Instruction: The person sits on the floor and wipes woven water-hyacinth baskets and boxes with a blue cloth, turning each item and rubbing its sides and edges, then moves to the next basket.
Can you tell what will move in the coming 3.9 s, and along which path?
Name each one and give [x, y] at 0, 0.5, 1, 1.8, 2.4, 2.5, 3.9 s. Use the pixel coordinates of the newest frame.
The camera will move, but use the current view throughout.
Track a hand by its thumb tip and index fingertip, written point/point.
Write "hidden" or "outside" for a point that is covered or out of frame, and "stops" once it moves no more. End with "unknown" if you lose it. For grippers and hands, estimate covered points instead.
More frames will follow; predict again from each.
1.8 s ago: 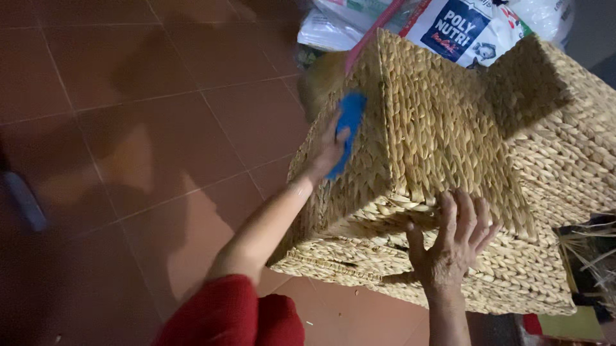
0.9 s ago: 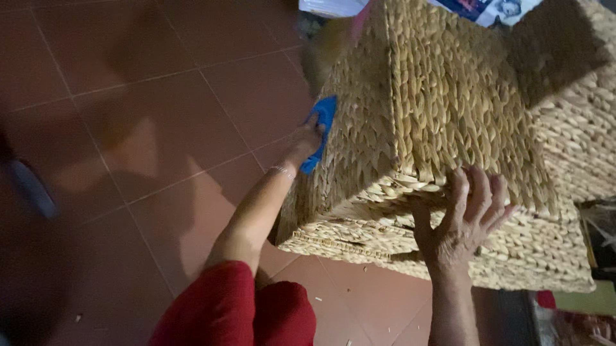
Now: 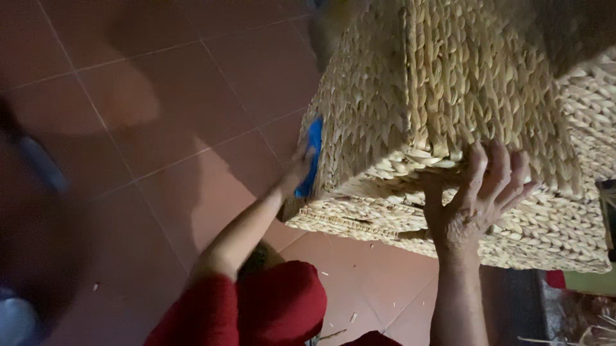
blue cloth: [312, 157] [296, 208] [300, 177] [307, 194] [289, 205] [284, 211] [549, 229]
left hand: [316, 143]/[310, 127] [301, 196]/[298, 198] [309, 162]/[311, 153] [318, 189]/[319, 182] [296, 191]/[299, 187] [289, 199]/[292, 189] [301, 269]/[310, 253]
right hand: [428, 172]/[476, 147] [431, 168]/[472, 142] [422, 169]/[471, 138] [452, 167]/[479, 145] [404, 172]/[452, 146] [371, 205]/[411, 184] [536, 253]/[555, 231]

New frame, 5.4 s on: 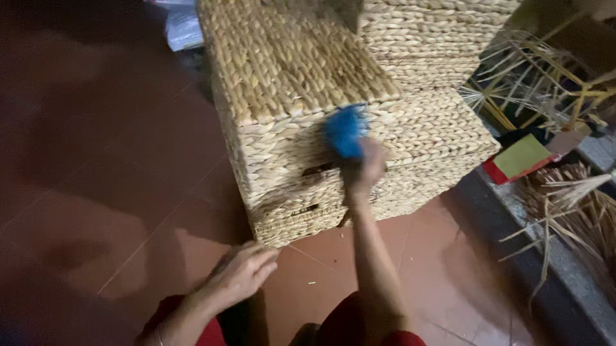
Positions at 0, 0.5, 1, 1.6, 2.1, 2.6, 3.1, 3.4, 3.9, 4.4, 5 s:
blue cloth: [346, 133] [260, 178] [305, 184] [368, 178] [377, 161] [376, 168] [282, 201] [321, 193] [280, 206] [359, 195] [264, 242]
left hand: [274, 263]/[276, 249] [254, 199]/[229, 171] [257, 186]/[241, 182] [259, 187]/[238, 178] [264, 192]/[246, 179] [262, 199]/[237, 180] [259, 199]/[231, 174] [262, 195]/[243, 181] [259, 193]/[236, 180] stops
right hand: [358, 146]/[364, 138] [291, 188]/[284, 178] [306, 198]/[312, 189] [362, 184]/[382, 175] [370, 166]/[390, 145] [370, 175]/[389, 159] [285, 210]/[293, 201] [324, 198]/[336, 190] [284, 215]/[292, 206] [351, 197]/[365, 192] [264, 244]/[269, 237]

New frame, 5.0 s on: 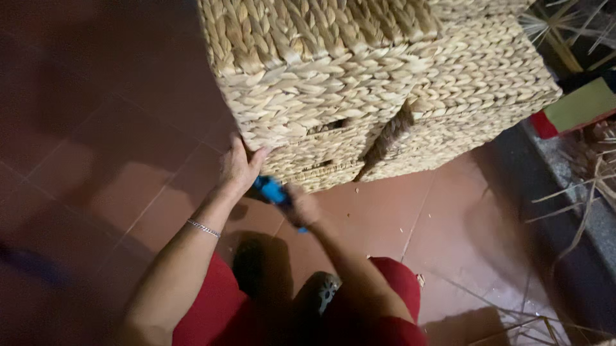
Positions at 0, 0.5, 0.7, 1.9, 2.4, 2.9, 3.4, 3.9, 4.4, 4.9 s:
blue cloth: [276, 195] [324, 187] [291, 204] [258, 119] [483, 27] [275, 22] [349, 133] [218, 109] [248, 29] [266, 102]
left hand: [267, 149]/[245, 136] [267, 152]/[232, 122] [267, 151]/[233, 120] [276, 140]/[244, 105] [284, 138]/[265, 129] [281, 140]/[263, 123] [286, 155]/[282, 138] [234, 122]/[220, 103] [253, 53]/[240, 35] [265, 122]/[259, 103]
right hand: [277, 198]/[282, 190] [323, 188]/[327, 172] [288, 205]/[289, 186] [294, 128]/[292, 109] [452, 46]/[492, 22] [322, 47]/[306, 25] [354, 144]/[375, 120] [313, 101]/[321, 63] [332, 84]/[338, 36] [336, 87]/[348, 37]

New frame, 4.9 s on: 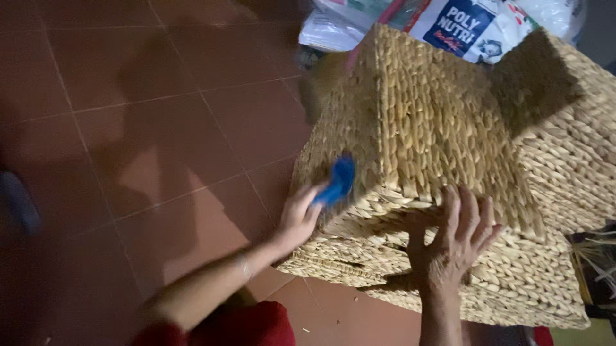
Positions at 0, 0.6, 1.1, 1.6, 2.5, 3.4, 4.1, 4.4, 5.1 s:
blue cloth: [336, 183] [331, 134] [308, 229] [311, 169] [295, 204] [379, 283] [524, 277] [455, 253] [486, 224]
left hand: [324, 197]/[331, 180] [326, 150]/[328, 131] [301, 237]/[303, 226] [309, 182]/[304, 158] [294, 209]/[290, 201] [349, 268]/[360, 239] [358, 188]/[373, 160] [358, 188]/[376, 161] [359, 191]/[354, 132]
right hand: [415, 214]/[451, 188] [425, 216]/[462, 193] [428, 218]/[466, 196] [436, 223]/[466, 195] [413, 214]/[457, 194] [378, 301]/[407, 281] [515, 305]/[526, 282] [465, 287]/[461, 260] [466, 236]/[496, 230]

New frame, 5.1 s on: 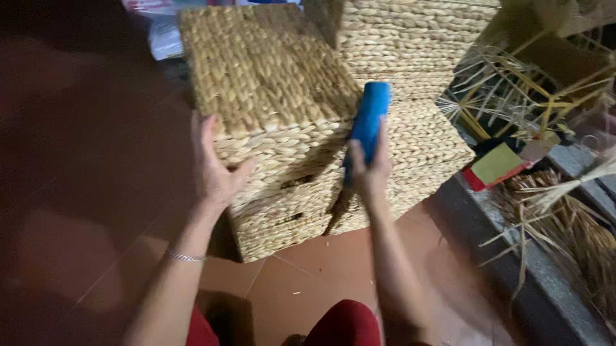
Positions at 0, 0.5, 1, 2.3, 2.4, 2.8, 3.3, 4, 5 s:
blue cloth: [368, 125] [341, 136] [265, 167] [325, 172] [281, 178] [301, 189] [311, 192] [309, 208] [285, 227]
left hand: [253, 158]/[211, 113] [236, 152]/[223, 118] [223, 150]/[215, 117] [224, 154]/[206, 125] [222, 153]/[204, 125] [228, 158]/[207, 133] [235, 164]/[209, 137] stops
right hand: [359, 143]/[378, 125] [342, 159]/[344, 141] [274, 187]/[271, 170] [313, 187]/[327, 170] [276, 200]/[280, 181] [305, 200]/[300, 187] [302, 202]/[320, 186] [303, 207]/[319, 198] [279, 228]/[286, 217]

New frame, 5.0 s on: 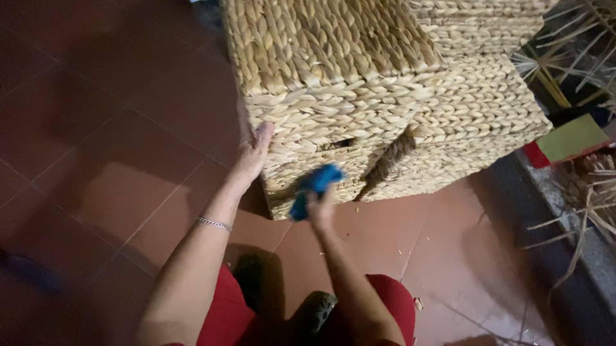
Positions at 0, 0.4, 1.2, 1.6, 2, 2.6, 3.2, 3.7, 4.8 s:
blue cloth: [316, 189] [331, 191] [300, 219] [347, 202] [299, 208] [285, 194] [402, 140] [341, 132] [412, 136]
left hand: [271, 124]/[244, 94] [270, 124]/[244, 92] [270, 122]/[240, 92] [271, 124]/[242, 95] [276, 123]/[251, 95] [270, 123]/[246, 95] [291, 138]/[251, 95] [297, 146]/[256, 98] [286, 145]/[265, 124]
right hand: [309, 189]/[317, 179] [334, 187]/[337, 181] [302, 218]/[304, 204] [342, 194]/[350, 192] [308, 209]/[307, 195] [288, 201]/[297, 184] [396, 146]/[414, 133] [347, 136]/[349, 119] [416, 137]/[420, 124]

